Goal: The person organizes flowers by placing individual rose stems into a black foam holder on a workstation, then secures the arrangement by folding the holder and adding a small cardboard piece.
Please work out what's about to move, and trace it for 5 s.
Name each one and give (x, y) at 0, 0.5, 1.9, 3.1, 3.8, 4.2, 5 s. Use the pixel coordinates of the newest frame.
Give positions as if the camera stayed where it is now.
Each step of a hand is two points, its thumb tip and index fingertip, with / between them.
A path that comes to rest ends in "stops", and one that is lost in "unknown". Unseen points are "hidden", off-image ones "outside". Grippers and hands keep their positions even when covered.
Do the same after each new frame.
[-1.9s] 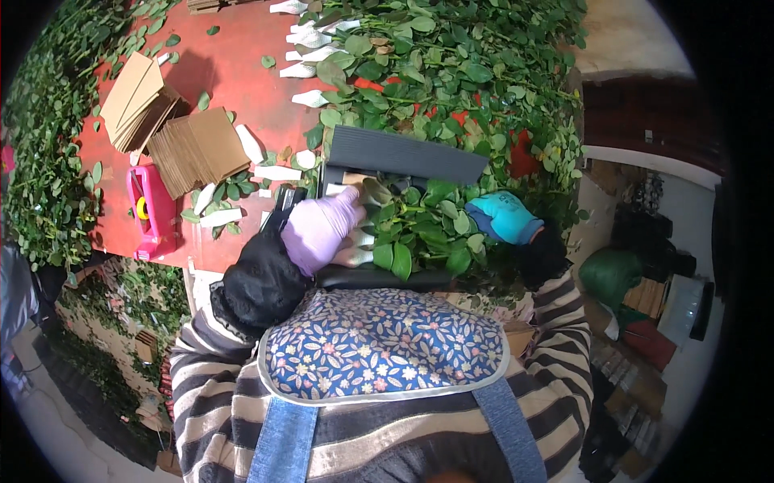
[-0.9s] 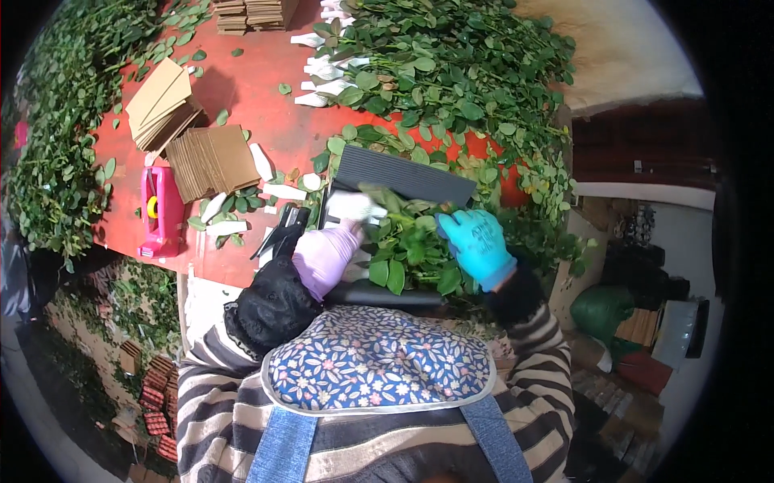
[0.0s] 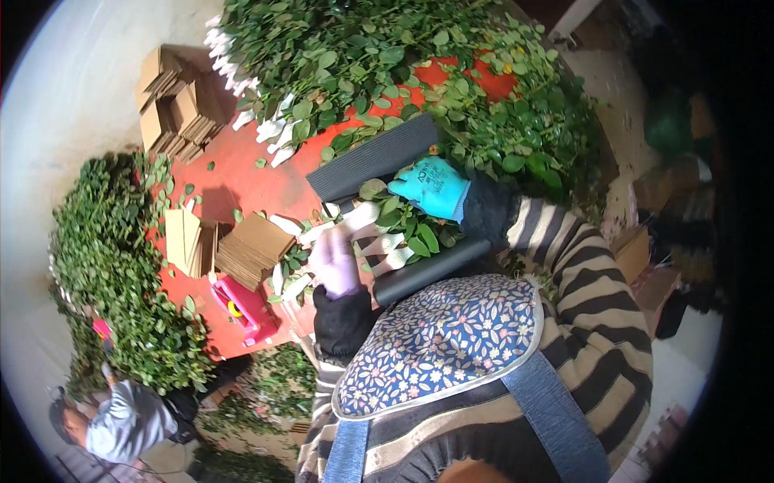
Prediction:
left hand: (340, 228)/(340, 231) (353, 215)/(347, 212) (325, 328)/(325, 305) (394, 274)/(407, 257) (397, 262)/(391, 234) (396, 256)/(385, 228) (393, 268)/(386, 225)
right hand: (409, 195)/(399, 188) (397, 188)/(397, 184) (430, 220)/(424, 222) (430, 242)/(426, 238) (415, 220)/(407, 211) (410, 209)/(409, 197) (401, 201)/(385, 191)

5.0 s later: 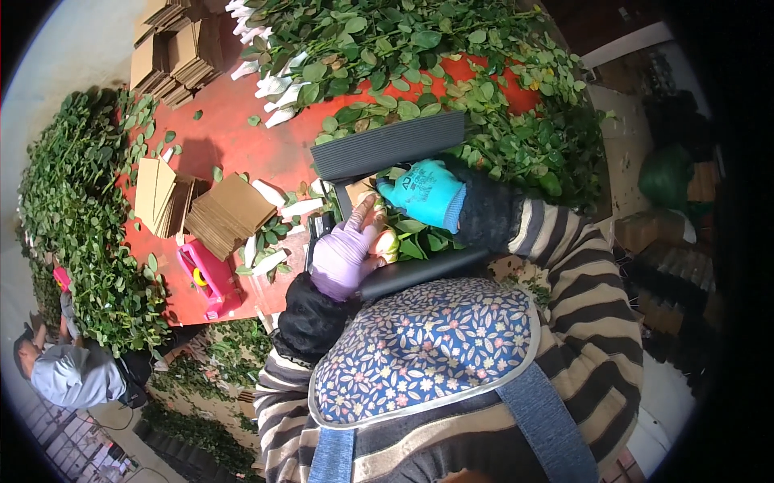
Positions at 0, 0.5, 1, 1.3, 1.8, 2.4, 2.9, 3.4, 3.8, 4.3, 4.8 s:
leafy rose stem: (416, 244) (419, 238) (387, 175) (393, 177) (398, 176) (397, 169) (400, 165) (399, 168) (389, 173) (395, 171) (395, 171)
left hand: (380, 259)/(383, 214) (379, 257)/(383, 212) (381, 259)/(386, 209) (379, 260)/(386, 212) (382, 261)/(387, 210) (345, 233)/(341, 190) (362, 228)/(351, 189) (360, 224)/(345, 192) (374, 220)/(378, 191) (377, 221)/(378, 193) (336, 235)/(333, 204)
right hand: (401, 192)/(387, 177) (435, 236)/(429, 227) (407, 179)/(399, 170) (407, 177)/(400, 170) (406, 191)/(394, 170) (411, 180)/(395, 166) (418, 181)/(396, 161) (412, 178)/(393, 165) (402, 182)/(388, 168) (420, 193)/(402, 177) (414, 192)/(403, 184)

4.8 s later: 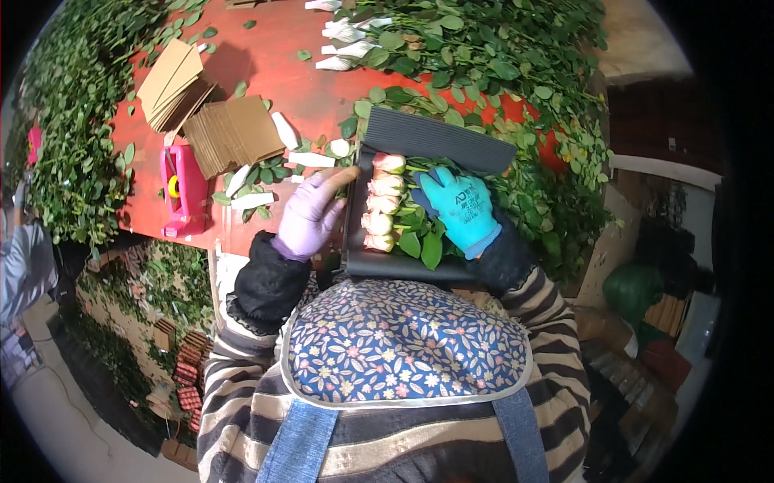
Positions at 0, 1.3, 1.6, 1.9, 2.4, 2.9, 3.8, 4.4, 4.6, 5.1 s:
left hand: (342, 201)/(356, 170) (350, 215)/(354, 199) (352, 210)/(361, 197) (349, 200)/(352, 189) (355, 209)/(361, 205) (365, 205)/(366, 190) (382, 216)/(390, 211) (331, 195)/(331, 185) (349, 228)/(353, 205) (375, 234)/(396, 188)
right hand: (430, 193)/(424, 182) (424, 226)/(424, 223) (420, 226)/(425, 221) (424, 231)/(437, 225) (423, 233)/(426, 223) (418, 226)/(424, 217) (409, 244)/(408, 240) (417, 238)/(416, 234) (417, 239)/(416, 235) (425, 188)/(423, 173)

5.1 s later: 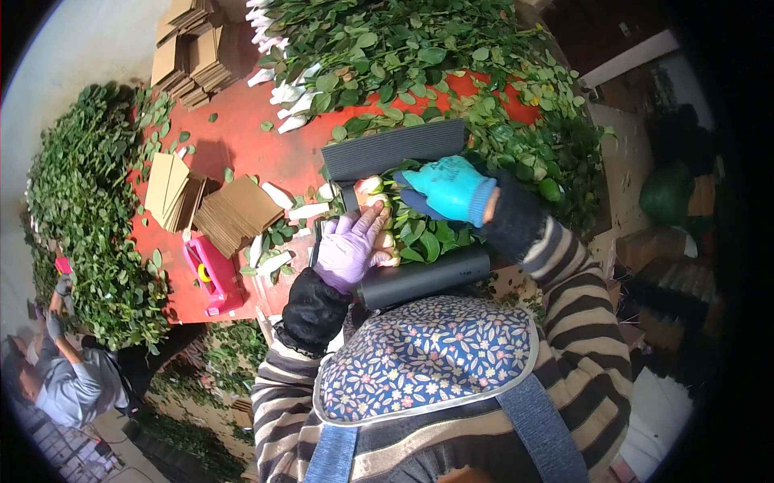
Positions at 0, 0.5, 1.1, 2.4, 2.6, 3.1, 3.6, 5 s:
black corrugated wrapping sheet: (395, 155) (395, 155) (390, 258) (406, 226) (390, 227) (392, 221) (433, 225) (428, 253)
small brown cardboard piece: hidden hidden hidden hidden hidden (245, 207) (395, 221) (378, 215)
left hand: (385, 258)/(386, 210) (372, 236)/(377, 212) (343, 210)/(350, 195) (397, 246)/(402, 223) (289, 218)/(265, 219) (238, 215)/(228, 213) (387, 233)/(384, 226) (387, 242)/(365, 193)
right hand: (410, 199)/(405, 186) (401, 194)/(385, 174) (459, 263)/(434, 237) (394, 206)/(381, 184) (402, 211)/(386, 183) (398, 213)/(384, 184) (419, 202)/(395, 187) (407, 246)/(388, 202)

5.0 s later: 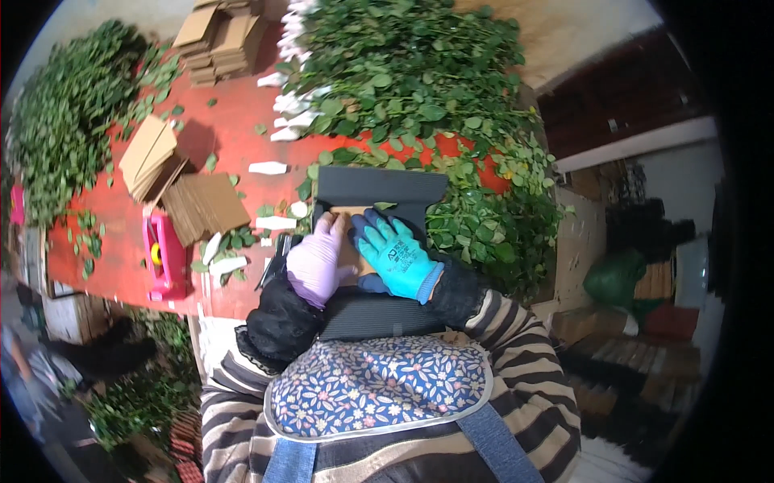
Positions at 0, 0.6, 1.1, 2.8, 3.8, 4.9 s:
black corrugated wrapping sheet: (385, 287) (390, 232) stops
leafy rose stem: (341, 135) (341, 135) (363, 146) (395, 287) stops
leafy rose stem: hidden hidden (335, 130) (344, 126) (406, 271) (400, 273)
leafy rose stem: hidden hidden hidden hidden (332, 138) (619, 80)
left hand: (346, 270)/(337, 219) (343, 244)/(329, 220) (339, 258)/(347, 229) (348, 293)/(350, 234) (349, 282)/(355, 230) (362, 276)/(358, 268)
right hand: (363, 277)/(356, 233) (390, 267)/(378, 252) (393, 138)/(387, 132) (363, 109)/(359, 106) (430, 275)/(421, 267) (602, 110)/(585, 76)

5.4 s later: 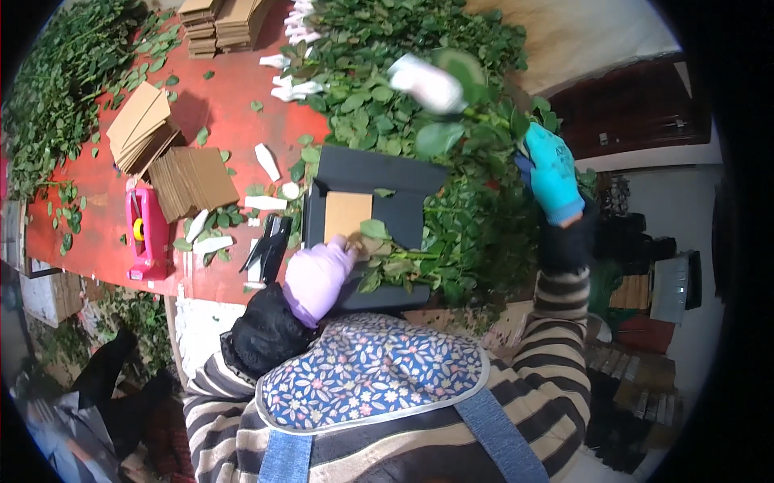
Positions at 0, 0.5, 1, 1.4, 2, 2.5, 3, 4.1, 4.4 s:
leafy rose stem: (490, 118) (395, 234) (412, 244) (412, 244) (412, 244) (412, 244) (412, 244) (412, 244) hidden
leafy rose stem: hidden hidden (384, 210) (383, 222) (389, 228) (389, 228) (389, 228) (389, 228) hidden
leafy rose stem: hidden hidden hidden hidden (366, 113) (358, 100) (352, 118) (388, 201) (385, 195)
left hand: (346, 259)/(346, 250) (340, 264)/(350, 250) (331, 278)/(343, 241) (328, 274)/(356, 234) (337, 294)/(358, 251) (331, 291)/(352, 254) (337, 286)/(359, 254) (337, 266)/(355, 230) (340, 268)/(351, 238)
right hand: (516, 146)/(514, 130) (425, 243)/(425, 231) (427, 226)/(411, 207) (403, 230)/(396, 215) (414, 132)/(415, 128) (395, 115)/(393, 108) (361, 116)/(357, 104) (446, 215)/(442, 198) (357, 237)/(343, 215)

